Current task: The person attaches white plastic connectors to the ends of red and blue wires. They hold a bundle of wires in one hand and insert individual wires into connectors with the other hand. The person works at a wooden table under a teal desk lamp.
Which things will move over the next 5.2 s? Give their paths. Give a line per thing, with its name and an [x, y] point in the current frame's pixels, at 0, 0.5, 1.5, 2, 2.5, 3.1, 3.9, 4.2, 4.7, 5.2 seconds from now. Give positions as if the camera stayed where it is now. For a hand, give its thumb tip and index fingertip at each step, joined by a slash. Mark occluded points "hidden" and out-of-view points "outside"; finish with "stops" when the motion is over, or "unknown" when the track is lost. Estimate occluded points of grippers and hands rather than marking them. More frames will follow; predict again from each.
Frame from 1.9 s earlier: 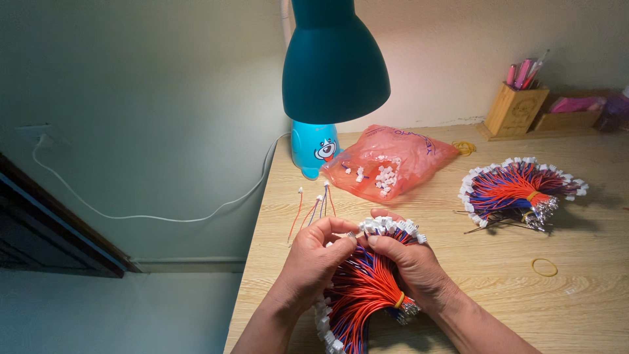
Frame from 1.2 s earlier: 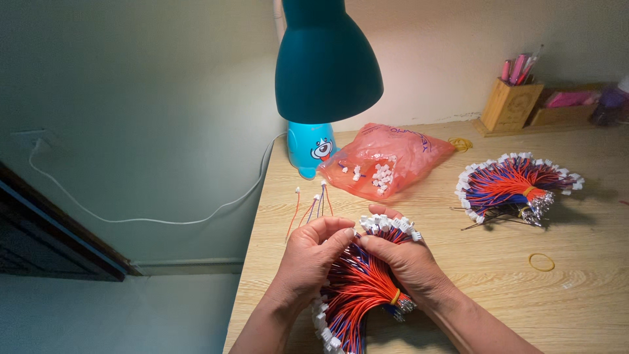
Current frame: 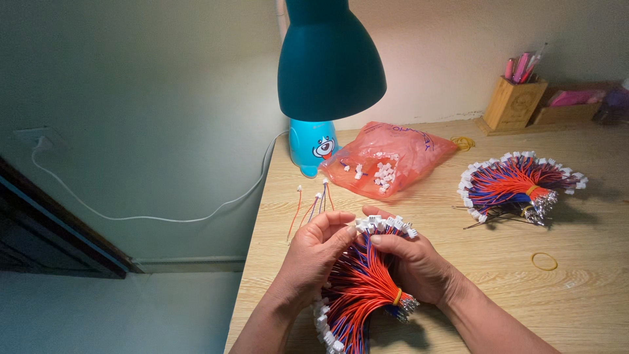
left hand: [355, 230]/[355, 220] [351, 233]/[358, 221] [358, 232]/[355, 232] [354, 231]/[351, 232] [352, 237]/[351, 234] [358, 233]/[365, 225] [355, 235]/[355, 237] [352, 233]/[352, 238] [353, 237]/[349, 227] [357, 234]/[360, 222]

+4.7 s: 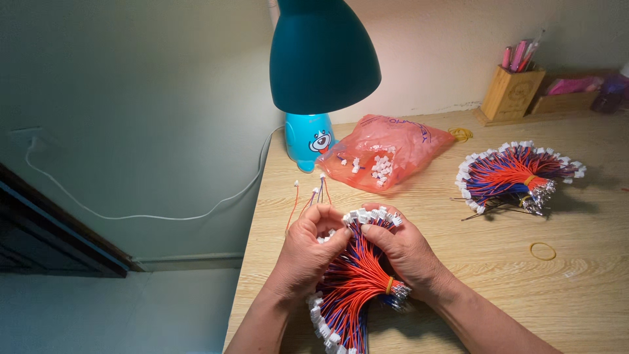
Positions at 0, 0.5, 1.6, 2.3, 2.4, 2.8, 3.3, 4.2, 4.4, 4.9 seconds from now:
bundle of red and blue wires with white connectors: [359, 273] [360, 274] [361, 271] [366, 267] [367, 268] [364, 271] [361, 267] [372, 273] stops
left hand: [350, 231]/[346, 221] [354, 228]/[356, 216] [345, 225]/[346, 223] [351, 243]/[351, 240] [362, 239]/[350, 241] [353, 229]/[354, 217] [344, 229]/[352, 219] [358, 231]/[365, 222] [358, 230]/[365, 220] [358, 227]/[352, 231]
right hand: [364, 229]/[365, 209] [363, 231]/[365, 210] [369, 225]/[372, 203] [376, 221]/[381, 198] [376, 223]/[378, 199] [374, 227]/[373, 202] [382, 220]/[372, 199] [378, 226]/[375, 198] [377, 227]/[375, 200] [374, 230]/[375, 201]

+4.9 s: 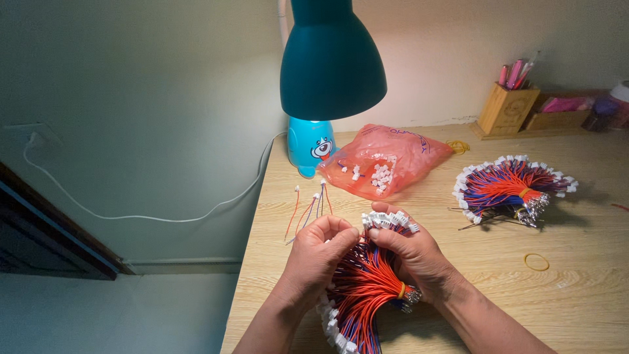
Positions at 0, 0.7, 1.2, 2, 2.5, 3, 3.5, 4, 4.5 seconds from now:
left hand: [359, 232]/[353, 236] [358, 235]/[367, 217] [360, 232]/[364, 230] [352, 228]/[353, 237] [349, 230]/[362, 216] [354, 229]/[361, 224] [357, 230]/[359, 225] [354, 227]/[356, 229] [346, 236]/[352, 232]

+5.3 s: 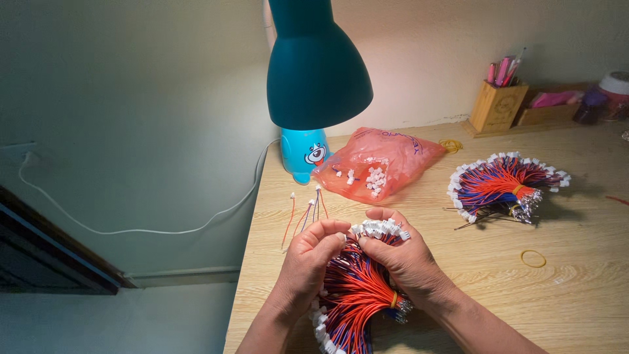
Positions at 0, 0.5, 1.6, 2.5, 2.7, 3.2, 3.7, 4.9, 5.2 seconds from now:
left hand: [344, 238]/[351, 229] [344, 231]/[349, 232] [344, 240]/[350, 234] [350, 231]/[347, 245] [350, 239]/[345, 248] [354, 238]/[360, 236] [351, 243]/[361, 233] [347, 238]/[347, 241] [349, 239]/[351, 227]

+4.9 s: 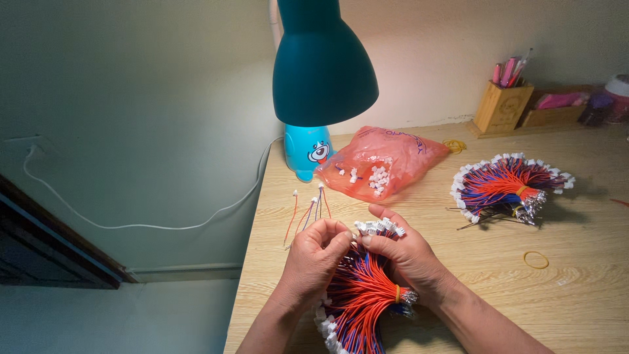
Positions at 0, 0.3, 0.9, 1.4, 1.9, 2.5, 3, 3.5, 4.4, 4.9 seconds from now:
left hand: [350, 235]/[350, 238] [351, 236]/[354, 224] [351, 232]/[355, 227] [355, 233]/[353, 237] [353, 232]/[356, 233] [349, 239]/[358, 224] [359, 234]/[357, 235] [351, 234]/[353, 230] [354, 233]/[361, 229] [351, 237]/[351, 231]

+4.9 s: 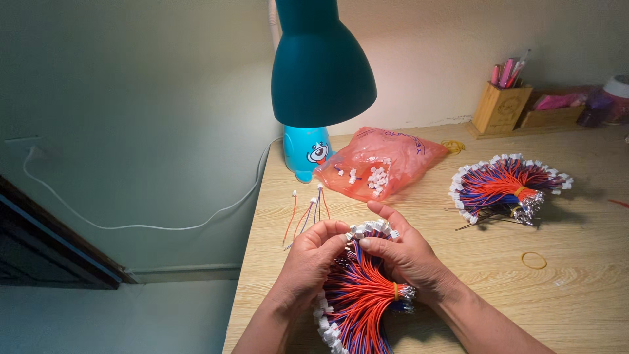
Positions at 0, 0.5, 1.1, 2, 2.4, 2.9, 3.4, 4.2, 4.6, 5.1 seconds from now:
left hand: [349, 238]/[350, 232] [352, 237]/[355, 226] [354, 235]/[358, 231] [349, 234]/[351, 226] [358, 236]/[354, 238] [358, 236]/[362, 232] [352, 236]/[357, 232] [359, 234]/[349, 244] [352, 237]/[347, 219] [362, 239]/[363, 232]
right hand: [366, 243]/[369, 205] [369, 243]/[367, 207] [369, 244]/[366, 206] [367, 242]/[368, 208] [368, 245]/[366, 207] [367, 245]/[368, 206] [368, 240]/[369, 205] [366, 243]/[367, 220] [367, 243]/[363, 221] [364, 244]/[364, 216]

